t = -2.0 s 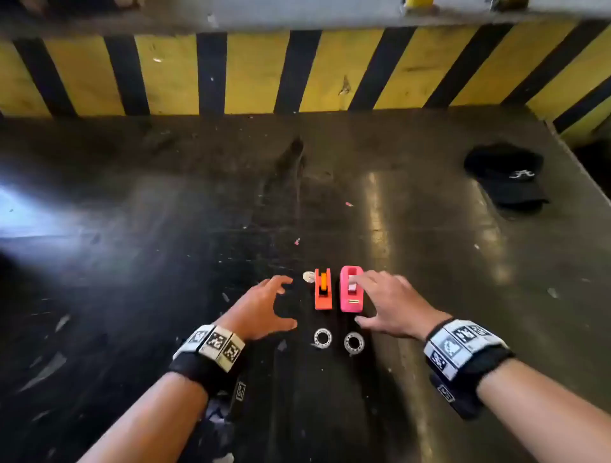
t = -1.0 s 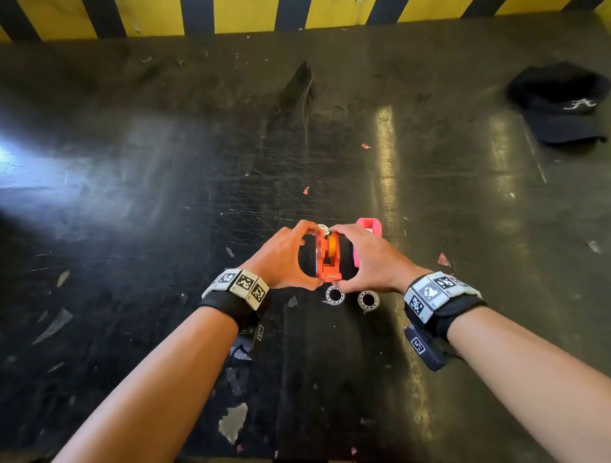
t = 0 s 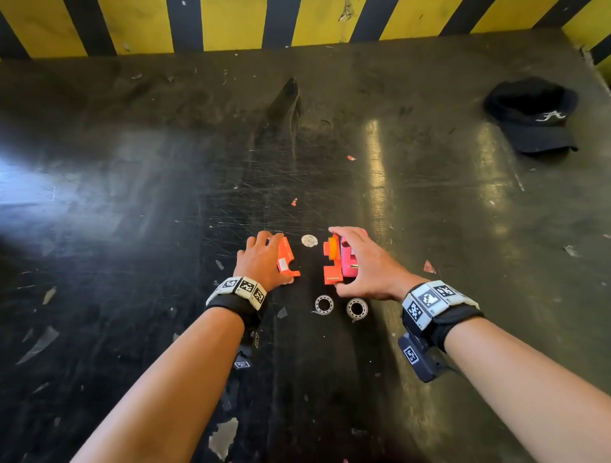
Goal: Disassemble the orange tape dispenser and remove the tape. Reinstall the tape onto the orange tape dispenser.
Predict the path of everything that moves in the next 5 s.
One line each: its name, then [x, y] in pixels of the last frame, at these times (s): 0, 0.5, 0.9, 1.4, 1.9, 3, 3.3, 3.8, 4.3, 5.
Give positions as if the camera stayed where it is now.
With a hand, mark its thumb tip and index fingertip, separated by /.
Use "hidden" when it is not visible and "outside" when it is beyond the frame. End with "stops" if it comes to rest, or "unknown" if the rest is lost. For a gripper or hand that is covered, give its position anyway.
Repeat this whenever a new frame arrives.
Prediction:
orange tape dispenser body: [334, 263] [326, 261] [338, 264] [343, 270] [351, 276] [332, 274] [329, 263] [333, 254] [333, 256] [336, 268]
orange dispenser side cover: [285, 258] [282, 257] [279, 257] [279, 257] [279, 257] [284, 267] [280, 257] [292, 246] [314, 250] [317, 261]
yellow tape roll: [333, 247] [325, 243] [285, 291] [285, 301] [284, 310] stops
white tape roll: [324, 305] [324, 305] [324, 305] [324, 305] [329, 280] [329, 259] [326, 248] [331, 238] [332, 238] [332, 251]
left hand: [295, 280]/[280, 235] [329, 247]/[324, 238] [293, 302]/[292, 282] [319, 311]/[317, 281] [329, 276]/[327, 267] [290, 245]/[283, 235] [294, 278]/[271, 230] [307, 261]/[292, 232] [317, 271]/[312, 231] [321, 278]/[315, 238]
right hand: [336, 286]/[333, 229] [326, 285]/[327, 227] [338, 292]/[337, 236] [345, 297]/[341, 239] [357, 303]/[352, 243] [333, 298]/[331, 250] [330, 285]/[329, 240] [331, 276]/[334, 230] [334, 279]/[334, 229] [337, 285]/[334, 241]

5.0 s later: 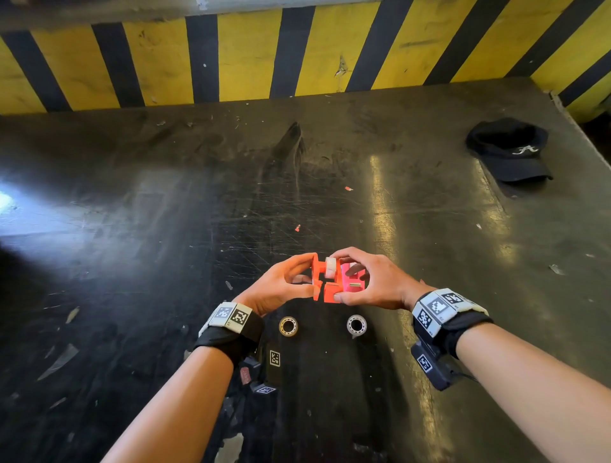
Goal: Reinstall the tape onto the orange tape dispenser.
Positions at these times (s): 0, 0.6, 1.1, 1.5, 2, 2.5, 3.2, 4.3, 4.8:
left hand: [321, 290]/[315, 257] [320, 294]/[317, 257] [317, 290]/[318, 251] [319, 292]/[317, 255] [319, 287]/[320, 256] [325, 261]/[323, 241] [332, 283]/[334, 278] [340, 283]/[333, 250] [336, 298]/[335, 239]
right hand: [336, 298]/[332, 259] [336, 303]/[327, 254] [337, 302]/[329, 257] [332, 303]/[327, 260] [331, 295]/[325, 258] [330, 296]/[331, 252] [333, 303]/[335, 253] [341, 307]/[339, 254] [340, 310]/[334, 247]

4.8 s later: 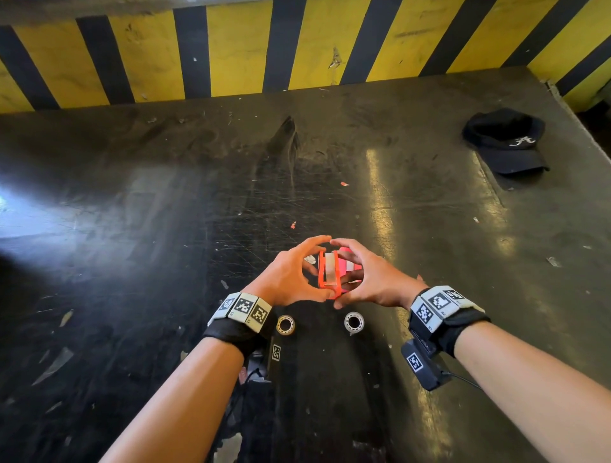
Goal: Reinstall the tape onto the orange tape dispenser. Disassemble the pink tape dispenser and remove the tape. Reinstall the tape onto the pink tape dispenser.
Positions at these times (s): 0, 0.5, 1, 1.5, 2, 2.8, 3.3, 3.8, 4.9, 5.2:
orange tape dispenser body: [330, 277] [319, 264] stops
orange dispenser side cover: [322, 271] [312, 260] stops
pink tape dispenser: [350, 265] [350, 265] [348, 262] [336, 268] [347, 263] stops
white tape roll: [329, 264] [316, 257] stops
white tape roll: [353, 322] [353, 322] [353, 322] [353, 322] [353, 322] [353, 322] [353, 322] [353, 322] [343, 288] [346, 287]
white tape roll: [349, 264] [350, 262] [349, 258] [336, 260] [319, 251] [320, 256] [318, 276] hidden [322, 322] [322, 322]
clear plastic spindle: hidden hidden hidden hidden [324, 251] [326, 257] [338, 269] [358, 295] [352, 288] hidden
left hand: [332, 296]/[330, 237] [320, 290]/[316, 238] [325, 287]/[314, 237] [337, 275]/[333, 252] [318, 264]/[318, 243] [321, 268]/[320, 248] [319, 289]/[318, 269] [345, 329]/[340, 301] [341, 291]/[343, 280] [339, 293]/[346, 273]
right hand: [336, 308]/[330, 244] [355, 299]/[352, 242] [352, 292]/[349, 239] [340, 297]/[337, 242] [347, 293]/[345, 244] [329, 259]/[330, 254] [340, 273]/[347, 272] [365, 297]/[368, 297] [351, 291]/[352, 288] [349, 290]/[352, 289]

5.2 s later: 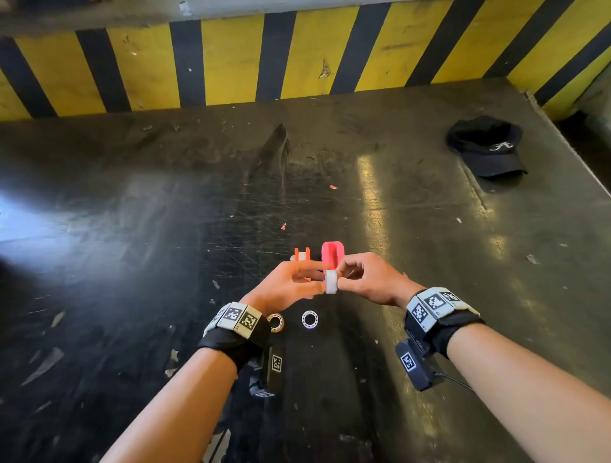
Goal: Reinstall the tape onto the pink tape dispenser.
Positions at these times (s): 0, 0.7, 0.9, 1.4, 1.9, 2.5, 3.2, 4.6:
white tape roll: [331, 282] [332, 273] [325, 263] [320, 250] [329, 247] [334, 251] stops
left hand: [324, 287]/[332, 269] [329, 287]/[332, 265] [323, 277]/[323, 254] [319, 262]/[318, 245] [328, 258]/[327, 238] [334, 264]/[332, 238] [331, 255]/[330, 249] [328, 276]/[326, 264]
right hand: [335, 285]/[337, 283] [340, 278]/[339, 280] [343, 274]/[343, 254] [333, 288]/[332, 242] [330, 287]/[330, 235] [332, 289]/[336, 234] [330, 291]/[332, 243] [329, 290]/[332, 246]

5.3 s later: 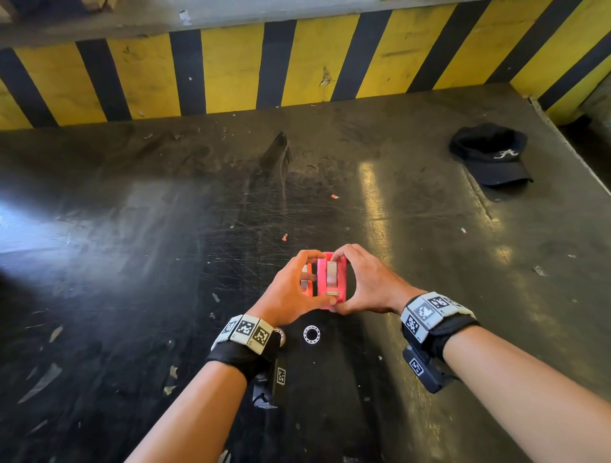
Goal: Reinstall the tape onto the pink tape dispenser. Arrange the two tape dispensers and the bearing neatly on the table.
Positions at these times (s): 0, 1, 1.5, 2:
yellow tape roll: [279, 337] [279, 337] [277, 339] [257, 289]
white tape roll: [311, 334] [311, 334] [311, 333] [281, 288]
left hand: [336, 301]/[324, 255] [283, 344]/[285, 309] [284, 351]/[285, 327] [263, 294]/[260, 279]
right hand: [330, 310]/[333, 262] [335, 305]/[335, 252] [315, 346]/[307, 328] [279, 295]/[278, 282]

